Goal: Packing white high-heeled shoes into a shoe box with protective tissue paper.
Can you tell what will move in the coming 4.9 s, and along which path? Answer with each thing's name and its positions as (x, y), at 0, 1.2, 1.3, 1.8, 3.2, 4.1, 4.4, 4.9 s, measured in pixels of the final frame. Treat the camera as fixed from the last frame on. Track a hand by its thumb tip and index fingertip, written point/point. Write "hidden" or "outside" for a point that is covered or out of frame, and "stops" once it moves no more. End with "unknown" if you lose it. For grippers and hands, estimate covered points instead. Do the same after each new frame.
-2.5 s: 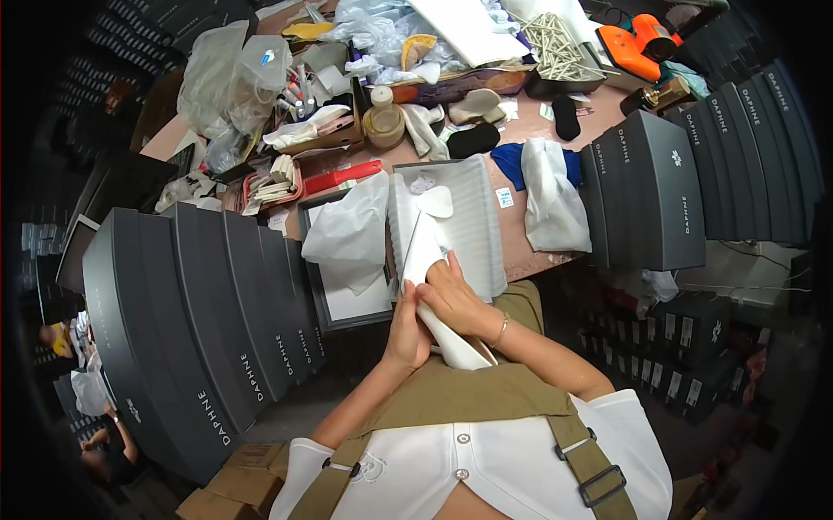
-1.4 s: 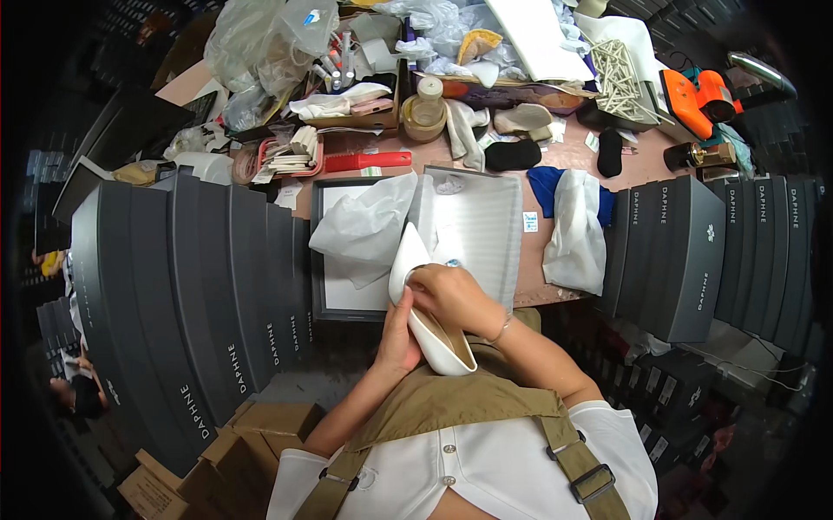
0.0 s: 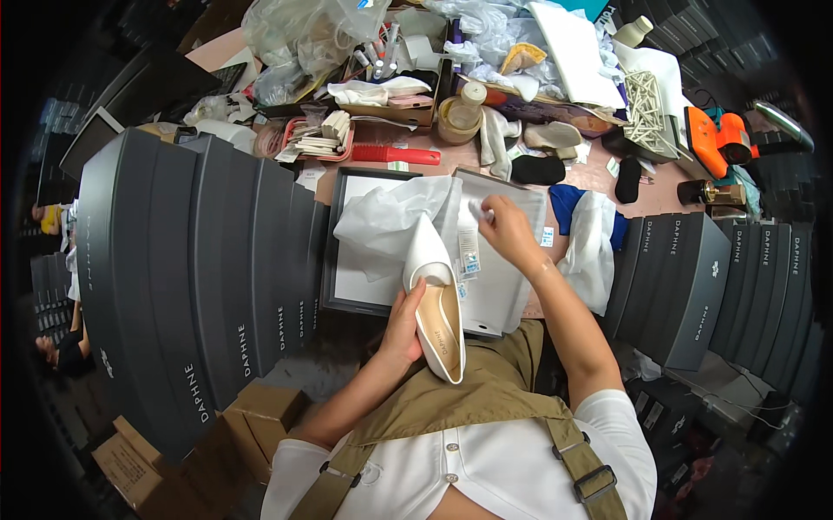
white high-heeled shoe: (436, 299) (389, 278) (382, 278) (396, 276) (477, 288) (512, 293) stops
white tissue shoe bag: (590, 251) (590, 251) (590, 251) (590, 251) (590, 251) (590, 251) (587, 248) (478, 240)
crumpled paper stuffing wad: (487, 214) hidden hidden hidden hidden (535, 270) (535, 270) hidden
left hand: (419, 279)/(433, 278) (393, 284)/(417, 273) (391, 282)/(413, 269) (410, 280)/(425, 269) (391, 217)/(418, 225) (410, 198)/(409, 179) (465, 268)/(464, 243) (429, 263)/(431, 237)
right hand: (485, 222)/(485, 210) (463, 304)/(473, 244) (458, 316)/(463, 263) (445, 330)/(446, 317) (549, 296)/(514, 277) (525, 294)/(556, 260) (578, 269)/(595, 256) (505, 255)/(531, 215)

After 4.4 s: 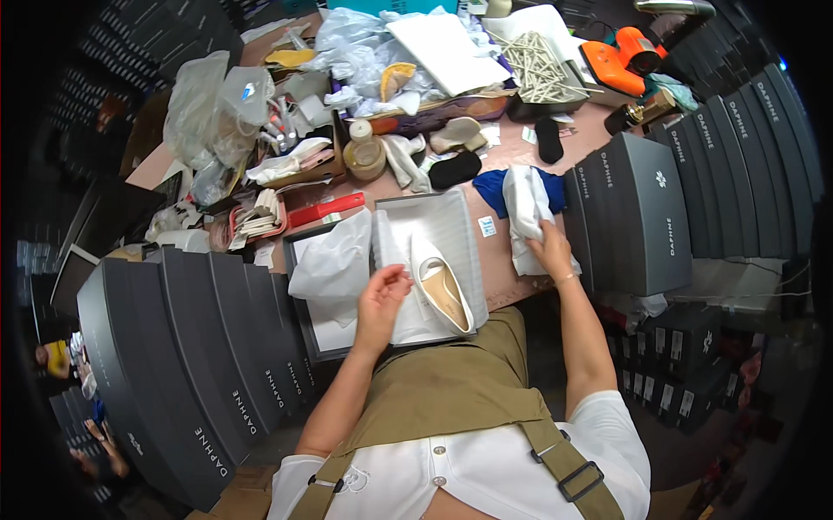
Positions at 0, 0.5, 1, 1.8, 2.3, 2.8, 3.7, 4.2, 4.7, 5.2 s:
white high-heeled shoe: hidden hidden hidden (436, 280) (403, 272) (414, 260) (395, 309) (396, 312) (394, 322) (400, 330)
white tissue shoe bag: (531, 218) (405, 259) (368, 320) (324, 260) (328, 271) stops
white toe shaper insert: hidden hidden hidden hidden hidden hidden (385, 285) (386, 291) (421, 263) (433, 252)
crumpled paper stuffing wad: hidden hidden hidden hidden hidden (407, 237) (430, 222) (418, 229) stops
left hand: (406, 285)/(400, 264) (371, 293)/(368, 270) (324, 305)/(346, 291) (371, 302)/(353, 260) (396, 271)/(384, 250) (377, 239)/(421, 237) (357, 294)/(396, 289) (365, 295)/(402, 290) (355, 306)/(393, 299) (362, 310)/(391, 296)
right hand: (530, 242)/(541, 222) (420, 261)/(423, 218) (414, 305)/(396, 273) (476, 276)/(479, 245) (413, 303)/(419, 305) (467, 151)/(474, 132) (422, 265)/(430, 252) (406, 293)/(404, 286) (420, 289)/(423, 277) (363, 317)/(372, 305)

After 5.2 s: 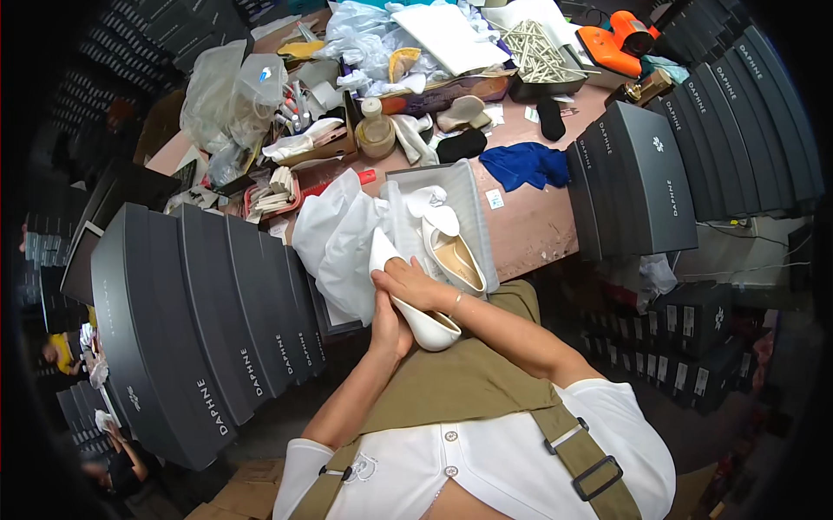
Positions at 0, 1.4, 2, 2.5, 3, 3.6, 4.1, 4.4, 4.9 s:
white high-heeled shoe: (410, 296) (429, 323) (423, 320) (438, 310) (431, 308) (409, 280) (414, 280) (421, 287) (407, 292)
white toe shaper insert: (442, 220) (442, 220) (442, 220) (442, 220) (442, 220) (429, 243) (417, 289) (406, 267) (397, 269)
left hand: (372, 275)/(401, 264) (385, 253)/(403, 258) (372, 250)/(400, 245) (382, 239)/(408, 247) (387, 285)/(415, 277) (377, 265)/(408, 257) (385, 258)/(410, 255) (390, 269)/(416, 264) (378, 272)/(411, 268)
right hand: (374, 281)/(382, 274) (406, 296)/(413, 287) (395, 306)/(400, 298) (399, 317)/(397, 292) (434, 310)/(431, 310) (446, 232)/(438, 228) (432, 310)/(426, 300) (411, 284)/(414, 276) (429, 217)/(431, 205)

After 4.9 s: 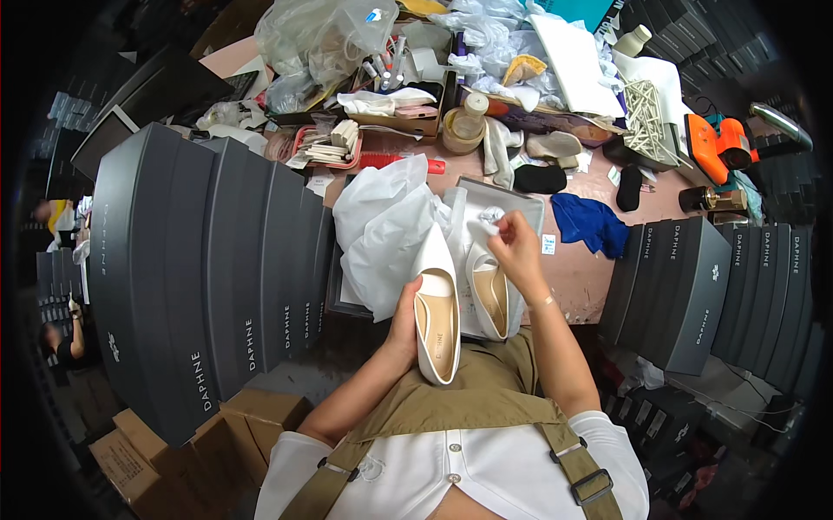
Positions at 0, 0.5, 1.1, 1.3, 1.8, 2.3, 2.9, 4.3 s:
white high-heeled shoe: (488, 292) (488, 292) (488, 292) (488, 292) (488, 292) (488, 292) (488, 292) (480, 278)
white high-heeled shoe: (436, 307) (444, 310) (447, 309) (452, 312) (463, 301) (414, 274) (408, 277) (573, 288)
crumpled paper stuffing wad: hidden hidden hidden hidden hidden (485, 270) (485, 270) (483, 251)
crumpled paper stuffing wad: (491, 220) (491, 218) (439, 306) (448, 288) (436, 262) (423, 234) hidden hidden
left hand: (416, 276)/(448, 283) (436, 290)/(438, 283) (432, 287)/(435, 275) (443, 290)/(436, 265) (446, 277)/(450, 241) (415, 236)/(449, 234) (409, 245)/(449, 235) (459, 289)/(472, 275)
right hand: (487, 240)/(494, 229) (463, 262)/(464, 226) (451, 308)/(455, 294) (458, 300)/(465, 279) (465, 282)/(498, 227) (448, 345)/(454, 318) (438, 349)/(443, 334) (593, 314)/(566, 286)

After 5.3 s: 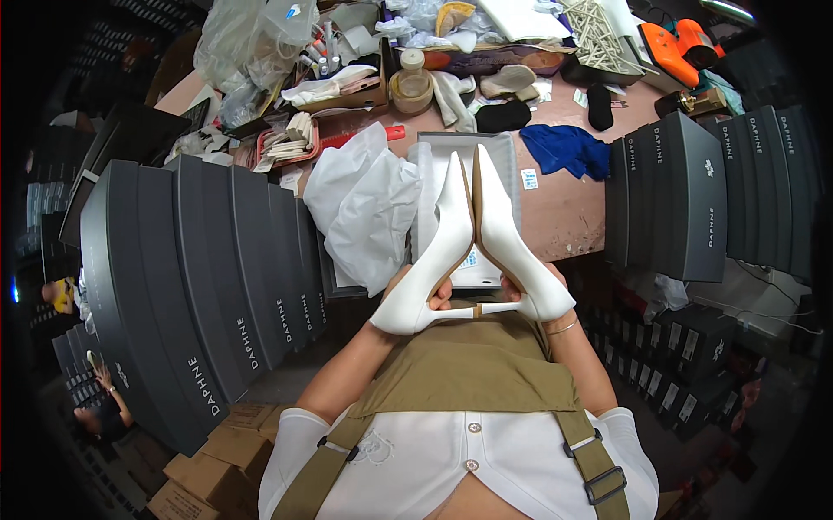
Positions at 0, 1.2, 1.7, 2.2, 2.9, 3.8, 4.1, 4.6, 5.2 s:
white high-heeled shoe: (432, 253) (429, 238) (435, 232) (454, 225) (494, 171) (513, 246) (478, 263) (492, 217) (513, 211)
white high-heeled shoe: (513, 244) (474, 229) (484, 223) (555, 193) (544, 197) stops
white tissue shoe bag: (362, 205) (362, 205) (362, 205) (362, 205) (355, 208) (443, 146) (431, 160) (498, 216) (508, 212)
left hand: (429, 272)/(448, 271) (436, 285)/(392, 243) (439, 283)/(393, 240) (450, 268)/(408, 228) (398, 202)/(397, 197) (442, 270)/(468, 245) (420, 264)/(444, 229) (462, 298)/(458, 255) (463, 289)/(457, 250)
right hand: (536, 259)/(502, 248) (498, 269)/(513, 222) (499, 269)/(514, 225) (557, 213)/(566, 194) (501, 252)/(514, 198) (528, 252)/(502, 236) (484, 253)/(472, 232) (473, 249)/(476, 217) (505, 223)/(500, 200)

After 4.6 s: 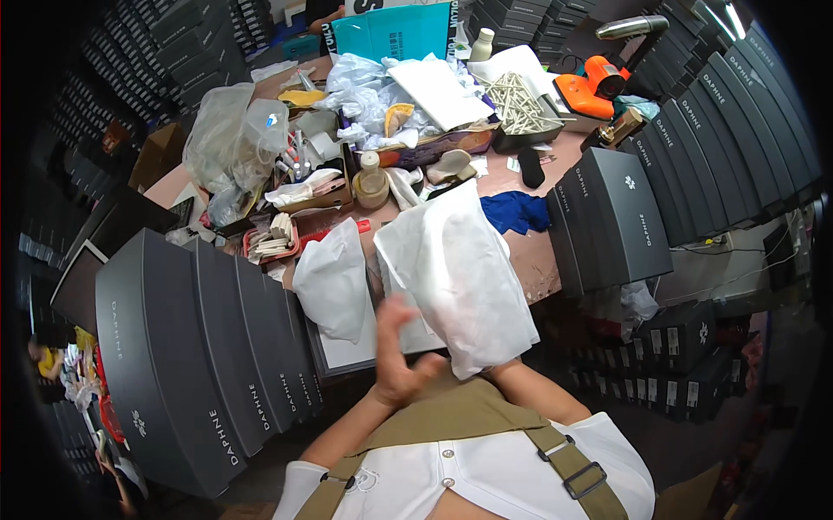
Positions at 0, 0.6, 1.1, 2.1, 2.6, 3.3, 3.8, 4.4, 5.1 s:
white high-heeled shoe: (449, 270) (468, 269) (415, 284) hidden hidden hidden hidden hidden hidden
white high-heeled shoe: (491, 251) (491, 251) (491, 251) (504, 250) (484, 258) (435, 309) (418, 301) (421, 282) (465, 254)
white tissue shoe bag: (333, 281) (333, 281) (333, 281) (341, 283) (340, 248) (372, 236) (363, 269) (359, 240) (472, 252)
white tissue shoe bag: (458, 277) (465, 270) (415, 286) hidden hidden hidden hidden hidden hidden
ribbed white foam liner sheet: (437, 230) (437, 230) (386, 283) (424, 268) stops
left hand: (440, 342)/(429, 307) (441, 344)/(429, 312) (406, 348)/(405, 345) (322, 268)/(315, 265) (333, 302)/(310, 268) (340, 251)/(336, 243) (330, 280)/(337, 271) (382, 255)/(381, 244) (461, 348)/(448, 314)
right hand: (441, 304)/(439, 279) (463, 278)/(457, 263) (421, 323)/(423, 297) (510, 295)/(517, 279) (527, 292)/(510, 279) (537, 330)/(490, 315) (482, 302)/(453, 304) (506, 277)/(469, 277) (461, 280)/(454, 256)

